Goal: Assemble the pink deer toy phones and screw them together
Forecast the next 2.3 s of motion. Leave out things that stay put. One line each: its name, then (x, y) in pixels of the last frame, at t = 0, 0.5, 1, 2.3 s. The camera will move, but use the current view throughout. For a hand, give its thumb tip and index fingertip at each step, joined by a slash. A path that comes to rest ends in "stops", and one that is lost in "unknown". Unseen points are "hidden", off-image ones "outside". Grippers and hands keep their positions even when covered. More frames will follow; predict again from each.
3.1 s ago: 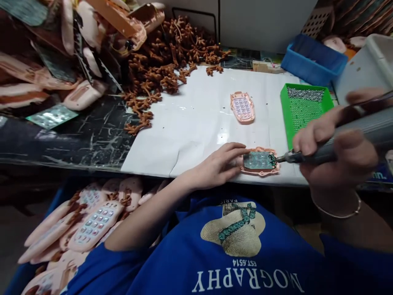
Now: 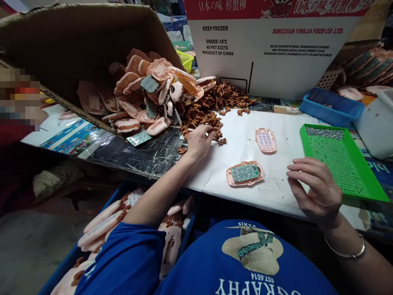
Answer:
pink phone shell with green circuit board: (245, 174) (245, 174) (253, 169) (256, 173)
brown plastic antler piece: hidden (236, 146) (268, 169) (266, 171)
left hand: (215, 130)/(212, 129) (233, 143)/(229, 144) (258, 180)/(267, 180) (258, 185)/(262, 172)
right hand: (291, 180)/(289, 177) (277, 173)/(275, 166) (275, 169)/(267, 172) (265, 167)/(265, 161)

